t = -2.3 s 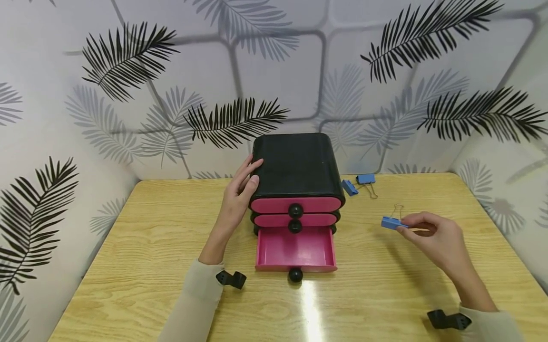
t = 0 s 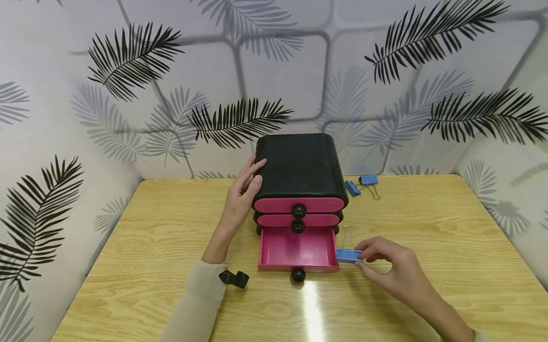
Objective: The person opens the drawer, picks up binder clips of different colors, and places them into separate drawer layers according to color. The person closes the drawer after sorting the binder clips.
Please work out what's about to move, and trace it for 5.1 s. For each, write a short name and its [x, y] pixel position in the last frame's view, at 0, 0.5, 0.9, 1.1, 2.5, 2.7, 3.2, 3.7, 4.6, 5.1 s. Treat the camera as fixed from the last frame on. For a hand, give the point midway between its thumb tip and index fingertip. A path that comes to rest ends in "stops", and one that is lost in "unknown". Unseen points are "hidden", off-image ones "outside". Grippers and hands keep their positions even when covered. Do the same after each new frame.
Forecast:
blue binder clip: [348, 255] [338, 258] [325, 257] [320, 256] [279, 256] stops
right hand: [354, 256] [343, 258] [330, 255] [325, 254] [286, 252] [286, 252] [285, 253] [289, 251] [318, 236] [341, 219]

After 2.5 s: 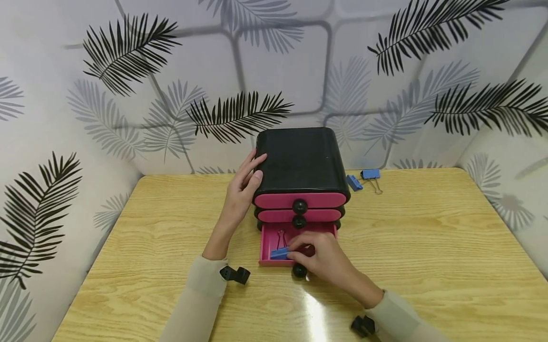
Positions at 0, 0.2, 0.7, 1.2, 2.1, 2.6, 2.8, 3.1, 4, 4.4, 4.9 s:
right hand: [287, 247] [287, 247] [286, 248] [290, 246] [320, 231] [343, 214] [347, 210] [357, 202] [371, 176] [368, 172] [364, 170]

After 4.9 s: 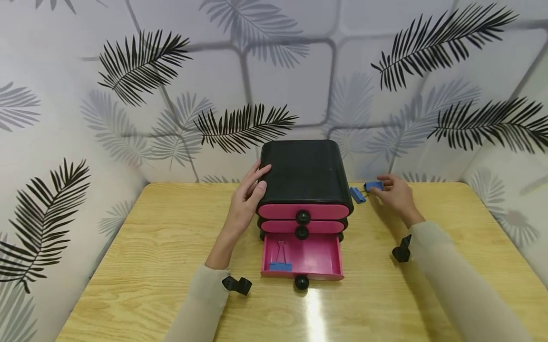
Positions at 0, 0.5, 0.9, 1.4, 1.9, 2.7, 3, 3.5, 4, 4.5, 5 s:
blue binder clip: [374, 187] [374, 187] [376, 187] [383, 183] [385, 184] [379, 188] [379, 190] [377, 194] [377, 206] [381, 206] [379, 214]
right hand: [367, 182] [362, 184] [365, 184] [371, 181] [369, 182] [367, 188] [368, 191] [367, 194] [366, 202] [373, 204] [375, 212]

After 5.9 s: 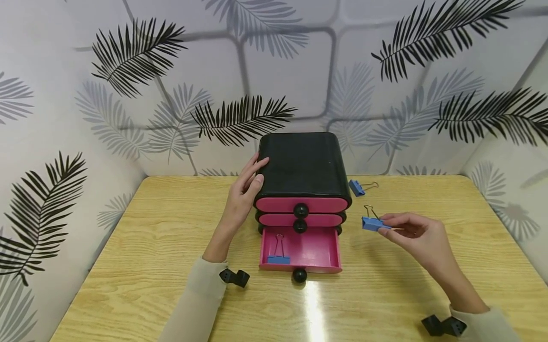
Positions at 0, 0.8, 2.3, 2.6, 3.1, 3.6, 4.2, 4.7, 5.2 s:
blue binder clip: [373, 223] [363, 236] [340, 255] [332, 256] [315, 255] [305, 254] [302, 257] stops
right hand: [375, 223] [366, 236] [345, 253] [337, 254] [322, 252] [312, 252] [309, 254] stops

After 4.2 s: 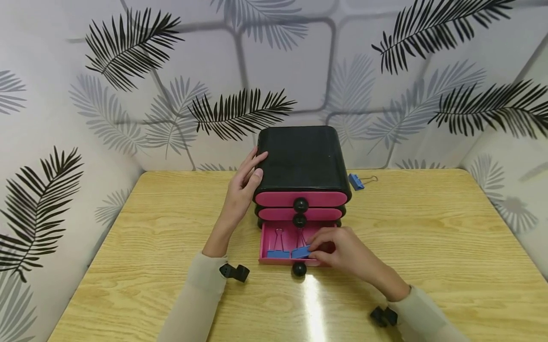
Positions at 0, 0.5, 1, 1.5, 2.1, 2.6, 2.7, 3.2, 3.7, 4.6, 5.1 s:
right hand: [308, 248] [307, 248] [305, 247] [307, 244] [320, 234] [342, 216] [347, 212] [353, 205] [358, 193] [358, 178] [354, 182]

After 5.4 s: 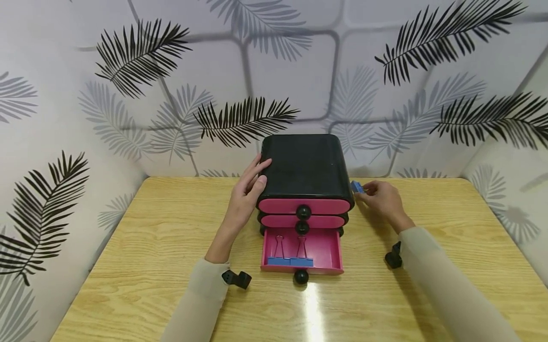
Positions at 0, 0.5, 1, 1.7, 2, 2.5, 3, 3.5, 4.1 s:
blue binder clip: [358, 188] [360, 192] [366, 187] [371, 196] [372, 200] [374, 206] [376, 212] [376, 221] [377, 223]
right hand: [355, 191] [357, 193] [362, 188] [368, 194] [369, 198] [374, 206] [376, 213] [377, 222] [378, 225]

